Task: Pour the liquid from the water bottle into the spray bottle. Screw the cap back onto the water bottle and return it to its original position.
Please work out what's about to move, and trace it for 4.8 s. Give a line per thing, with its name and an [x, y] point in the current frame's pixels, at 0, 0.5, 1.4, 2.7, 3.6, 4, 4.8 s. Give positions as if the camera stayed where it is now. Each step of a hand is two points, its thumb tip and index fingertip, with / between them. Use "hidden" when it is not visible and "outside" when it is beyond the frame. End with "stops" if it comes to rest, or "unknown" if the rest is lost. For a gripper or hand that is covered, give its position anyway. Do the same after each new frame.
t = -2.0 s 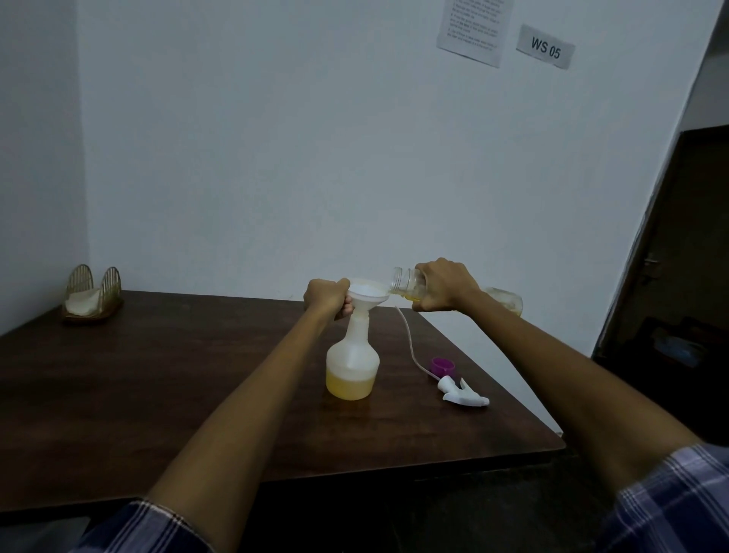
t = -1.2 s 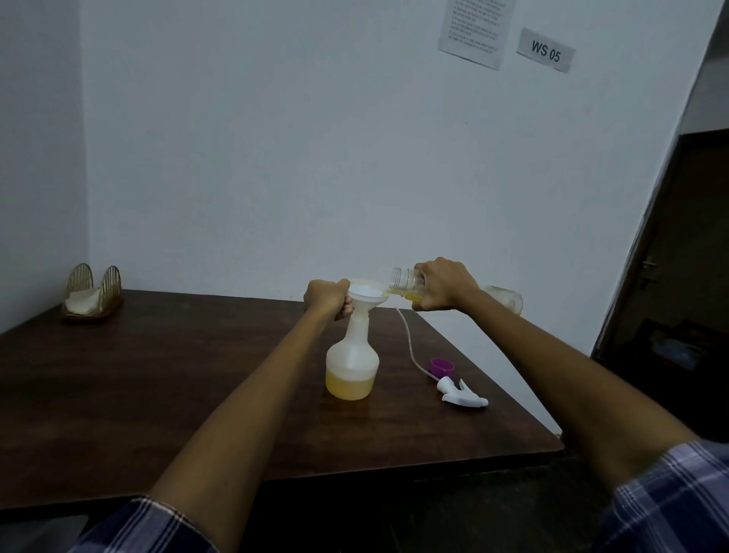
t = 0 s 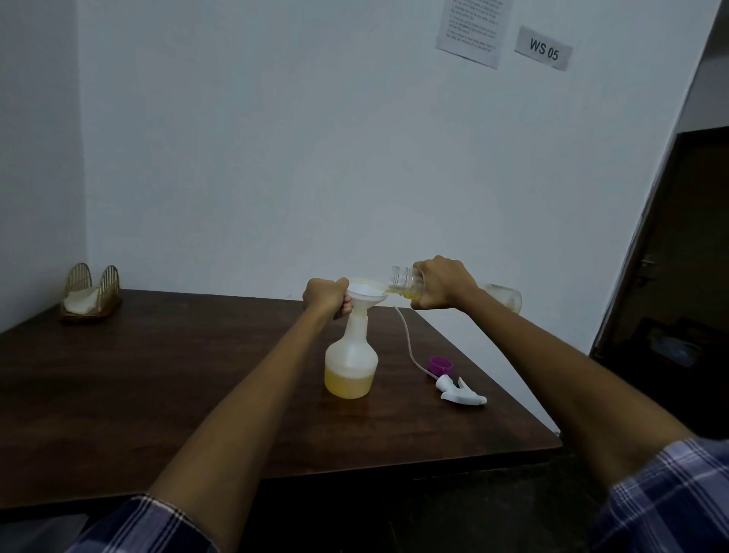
clear water bottle with white lettering: [456, 290] [456, 289] [457, 288] [457, 287] [441, 323] [417, 345] [268, 341]
left hand: [340, 287]/[346, 295] [340, 287]/[347, 294] [340, 286]/[347, 294] [341, 286]/[347, 293] [345, 280]/[346, 300] [327, 286]/[322, 312] [280, 362]/[275, 337]
right hand: [411, 300]/[423, 281] [412, 300]/[423, 282] [413, 300]/[424, 282] [412, 299]/[422, 280] [411, 303]/[425, 303] [387, 310]/[412, 322] [246, 320]/[261, 318]

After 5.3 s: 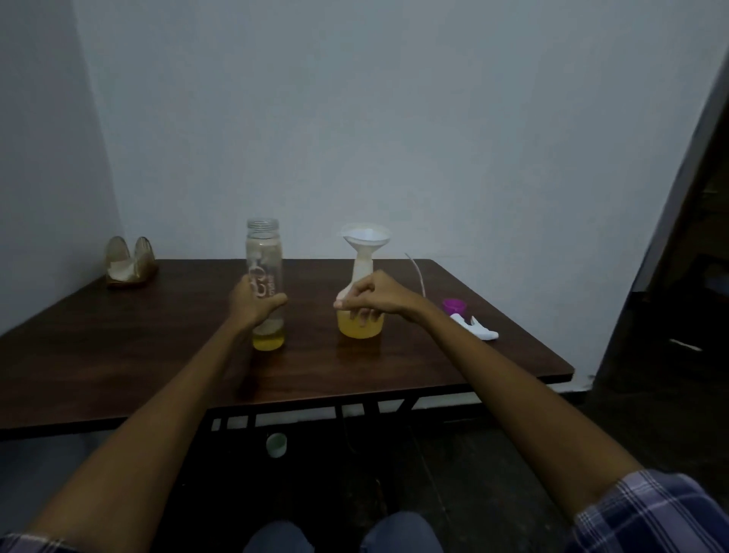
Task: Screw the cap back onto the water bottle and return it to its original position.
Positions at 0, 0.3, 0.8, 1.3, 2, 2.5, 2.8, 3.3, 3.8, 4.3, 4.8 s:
clear water bottle with white lettering: [265, 285] [271, 281] [273, 279] [267, 281] [253, 289] [249, 283] stops
purple bottle cap: [454, 307] [451, 303] [447, 299] [397, 301] [244, 217] [239, 221] [244, 220] [247, 218] [250, 224] stops
left hand: [285, 298]/[266, 284] [294, 288]/[271, 278] [294, 289]/[274, 277] [289, 293]/[269, 280] [273, 301]/[252, 283] [275, 272]/[254, 256] [268, 255]/[251, 242] stops
right hand: [336, 306]/[346, 310] [426, 291]/[436, 289] [438, 303]/[458, 293] [385, 316]/[394, 287] [236, 237]/[237, 205] [248, 227]/[228, 221] [232, 230]/[225, 220] [256, 219]/[241, 215] [216, 224]/[262, 221] [220, 227]/[257, 219] [216, 178]/[261, 204]

